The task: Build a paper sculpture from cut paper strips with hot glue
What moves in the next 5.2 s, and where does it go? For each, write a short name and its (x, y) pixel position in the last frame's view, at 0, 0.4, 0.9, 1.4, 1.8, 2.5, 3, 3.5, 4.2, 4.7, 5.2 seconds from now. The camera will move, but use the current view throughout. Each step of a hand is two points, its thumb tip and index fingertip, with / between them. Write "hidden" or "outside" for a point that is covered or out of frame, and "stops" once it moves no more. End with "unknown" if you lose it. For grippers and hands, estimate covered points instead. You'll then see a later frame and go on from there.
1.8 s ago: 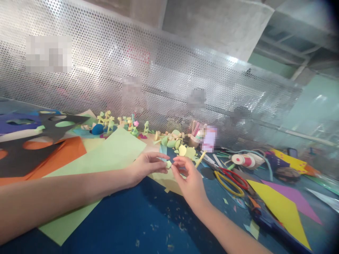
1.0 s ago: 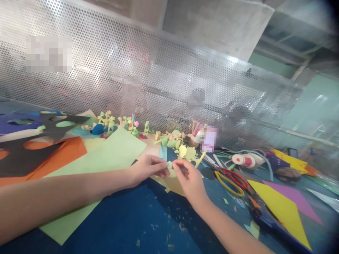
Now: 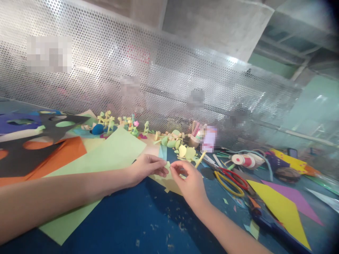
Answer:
left hand: (169, 163)/(170, 169) (170, 166)/(170, 171) (171, 168)/(172, 169) (171, 167)/(169, 171) (171, 174)/(174, 172) (169, 166)/(172, 161) (169, 172)/(173, 167) (169, 168)/(171, 164) (169, 168)/(169, 162) (170, 170)/(168, 164) (169, 173)/(169, 167)
right hand: (174, 168)/(171, 168) (174, 172)/(172, 173) (174, 174)/(173, 175) (174, 173)/(172, 174) (175, 175)/(175, 177) (176, 167)/(173, 166) (176, 172)/(174, 172) (175, 169)/(173, 169) (175, 166)/(173, 164) (174, 168)/(171, 167) (174, 172)/(172, 172)

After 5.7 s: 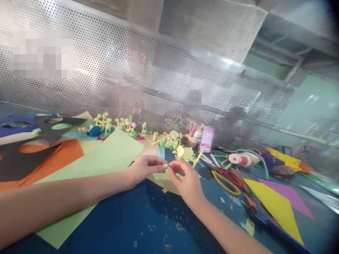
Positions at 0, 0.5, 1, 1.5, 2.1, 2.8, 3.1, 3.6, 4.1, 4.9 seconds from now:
right hand: (172, 169)/(169, 167) (172, 172)/(170, 172) (173, 173)/(171, 173) (172, 174)/(170, 174) (173, 167)/(170, 166) (174, 173)/(170, 175) (174, 172)/(171, 174) (172, 171)/(170, 172) (172, 168)/(170, 167) (173, 169)/(170, 169)

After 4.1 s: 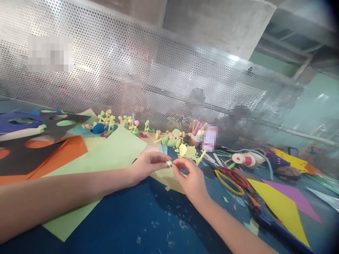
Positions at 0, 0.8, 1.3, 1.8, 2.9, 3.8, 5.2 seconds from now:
left hand: (170, 166)/(171, 161) (170, 167)/(170, 163) (171, 172)/(173, 168) (171, 166)/(173, 164) (171, 166)/(172, 164) (169, 165)/(171, 162) (170, 167)/(169, 162)
right hand: (175, 166)/(173, 165) (176, 167)/(173, 167) (176, 171)/(174, 174) (175, 168)/(173, 169) (175, 167)/(173, 167) stops

